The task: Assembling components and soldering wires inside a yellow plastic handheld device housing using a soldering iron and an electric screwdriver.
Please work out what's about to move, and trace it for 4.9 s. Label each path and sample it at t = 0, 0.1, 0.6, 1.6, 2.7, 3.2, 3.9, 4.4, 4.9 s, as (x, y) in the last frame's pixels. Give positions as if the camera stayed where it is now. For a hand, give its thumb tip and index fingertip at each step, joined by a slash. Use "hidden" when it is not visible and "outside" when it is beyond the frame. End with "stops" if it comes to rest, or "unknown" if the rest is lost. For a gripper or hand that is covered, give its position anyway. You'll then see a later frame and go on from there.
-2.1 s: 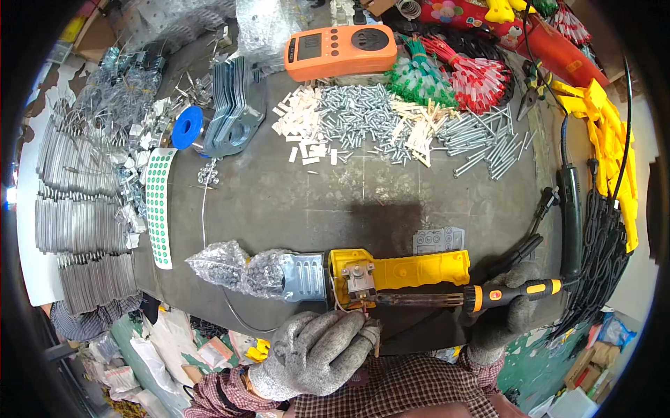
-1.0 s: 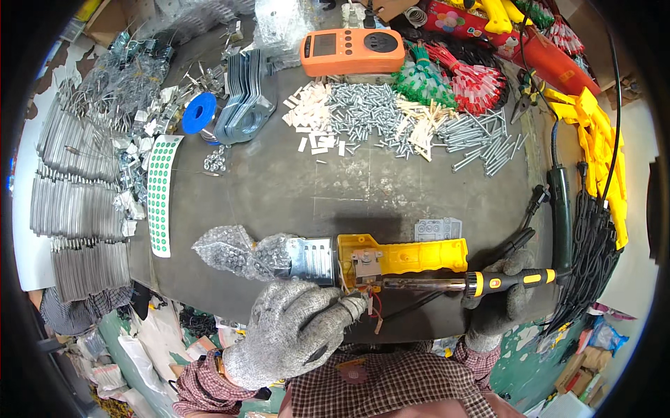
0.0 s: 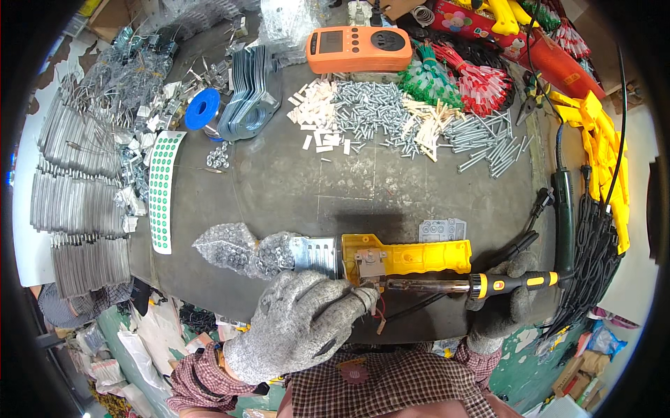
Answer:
black and yellow soldering iron: (477, 285) (476, 284) (478, 284) (470, 298) (470, 285) (473, 287) (507, 278) (533, 84) (434, 28)
left hand: (338, 324)/(365, 295) (338, 322)/(365, 294) (307, 325)/(324, 306) (345, 330)/(370, 314) (341, 325)/(351, 308) (341, 324)/(357, 301) (348, 321)/(364, 300) (350, 311)/(364, 292) (357, 309)/(369, 294)
right hand: (516, 291)/(518, 261) (510, 295)/(512, 256) (520, 289)/(514, 262) (513, 312)/(506, 283) (512, 290)/(500, 268) (513, 292)/(503, 267) (554, 281)/(535, 265) (523, 122)/(524, 84) (452, 58)/(451, 28)

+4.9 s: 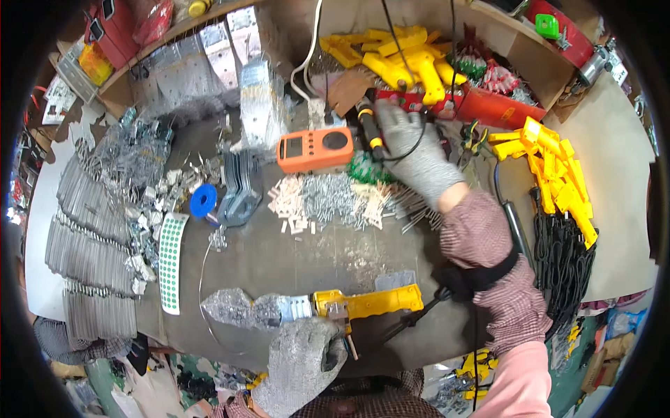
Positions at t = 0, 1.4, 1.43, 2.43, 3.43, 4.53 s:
left hand: (334, 344)/(339, 330) (333, 362)/(326, 340) (328, 363)/(321, 342) (325, 349)/(327, 338) (327, 353)/(331, 341) (338, 345)/(341, 334)
right hand: (388, 138)/(385, 113) (350, 328)/(340, 311) (350, 328)/(341, 311) (344, 323)/(344, 310) (346, 325)/(342, 308) (348, 323)/(342, 302)

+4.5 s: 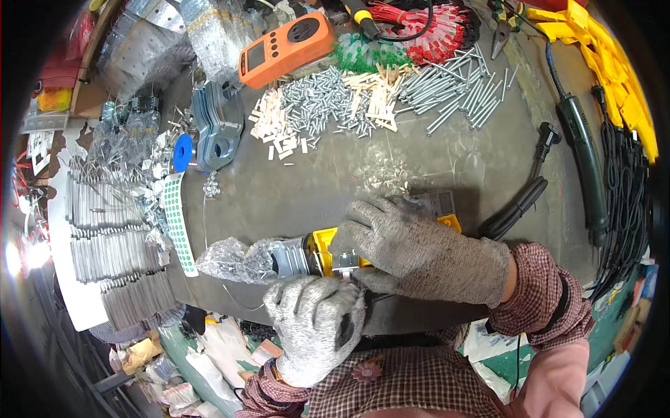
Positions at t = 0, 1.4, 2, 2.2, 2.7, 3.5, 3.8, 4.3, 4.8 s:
black power cord with plug: (515, 209) (515, 209) (515, 209) (515, 209) (515, 209) (536, 204) stops
left hand: (356, 298)/(351, 291) (318, 303)/(321, 276) (314, 290)/(320, 282) (314, 293)/(323, 284) (327, 296)/(329, 275) (347, 304)/(352, 264) (348, 303)/(353, 255) (349, 293)/(360, 257) (332, 289)/(352, 250)
right hand: (363, 272)/(354, 245) (361, 264)/(335, 243) (363, 266)/(341, 244) (361, 268)/(341, 245) (364, 270)/(343, 245) (402, 296)/(394, 276) (410, 296)/(399, 275) (395, 290)/(396, 264) (384, 296)/(385, 271)

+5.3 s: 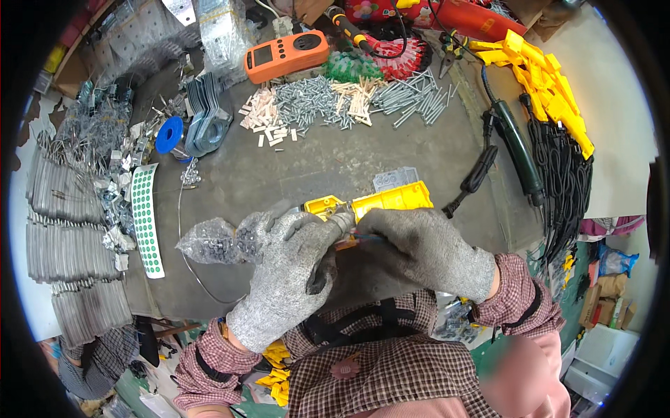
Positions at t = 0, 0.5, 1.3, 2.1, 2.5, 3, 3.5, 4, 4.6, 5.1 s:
yellow device housing with bubble-wrapped metal plate: (332, 216) (334, 215) (333, 211) (324, 205) (329, 205) (337, 209) (334, 219) (331, 225) (331, 222) (333, 219)
black power cord with plug: (478, 169) (483, 171) (491, 163) (372, 72) (362, 77) (319, 132) (312, 132) stops
left hand: (324, 261)/(347, 216) (326, 265)/(351, 214) (330, 267)/(346, 215) (324, 234)/(314, 177) (308, 221)/(307, 183) (318, 204)/(325, 183) (324, 215)/(324, 196) (319, 220)/(328, 198) (317, 217)/(330, 194) (333, 218)/(358, 209)
right hand: (376, 253)/(364, 235) (369, 254)/(357, 235) (388, 237)/(376, 208) (322, 34)/(319, 25) (308, 36)/(315, 35) (304, 48)/(301, 30) (296, 49)/(293, 29) (291, 46)/(290, 31) (294, 44)/(295, 25) (297, 51)/(295, 32)

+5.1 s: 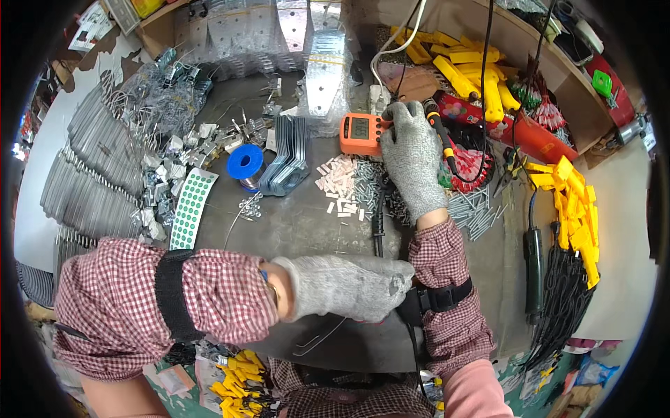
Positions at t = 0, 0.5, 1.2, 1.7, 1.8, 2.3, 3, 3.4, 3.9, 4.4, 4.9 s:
yellow device housing with bubble-wrapped metal plate: (370, 296) (371, 293) (380, 287) (389, 300) (388, 300) (376, 295) (374, 290) (384, 294) (384, 294) (381, 293) (368, 296)
black power cord with plug: (378, 217) (394, 213) (438, 217) (474, 245) (480, 231) stops
left hand: (372, 295)/(393, 293) (315, 303)/(329, 266) (320, 300)/(335, 263) (365, 313)/(389, 274) (374, 317)/(397, 294) (380, 296)/(389, 271) (374, 289)/(383, 273) (371, 296)/(392, 283) (374, 310)/(393, 288) (370, 305)/(386, 247) (350, 325)/(369, 265)
right hand: (389, 134)/(394, 115) (404, 140)/(403, 119) (404, 119)/(409, 110) (489, 208)/(500, 189) (470, 275)/(472, 251) (382, 342)/(372, 323) (388, 341)/(381, 327) (384, 349)/(381, 340) (394, 332)/(388, 320) (384, 304)/(382, 269) (379, 310)/(370, 286)

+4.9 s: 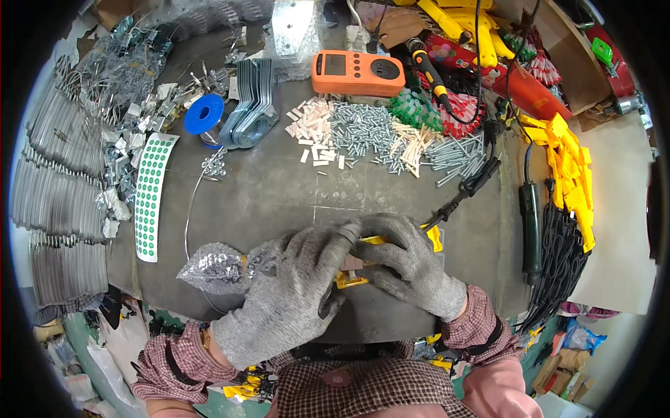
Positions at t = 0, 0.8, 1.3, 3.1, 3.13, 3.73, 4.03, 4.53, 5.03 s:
yellow device housing with bubble-wrapped metal plate: (353, 261) (352, 261) (349, 266) (351, 260) (350, 260) (348, 258) (350, 261) (346, 259) (339, 254)
black power cord with plug: (479, 178) (479, 178) (479, 178) (493, 205) (493, 205) (489, 215) (491, 217) (491, 222) (494, 225)
left hand: (334, 296)/(351, 224) (330, 291)/(341, 244) (333, 291)/(343, 240) (336, 299)/(380, 276) (335, 299)/(378, 276) (331, 303)/(356, 270) (336, 300)/(361, 270) stops
right hand: (366, 275)/(354, 248) (368, 281)/(358, 245) (366, 278)/(368, 243) (445, 239)/(439, 217) (444, 237)/(438, 216) (445, 267)/(436, 251) (445, 269)/(438, 253) (440, 275)/(435, 257) (411, 272)/(391, 258)

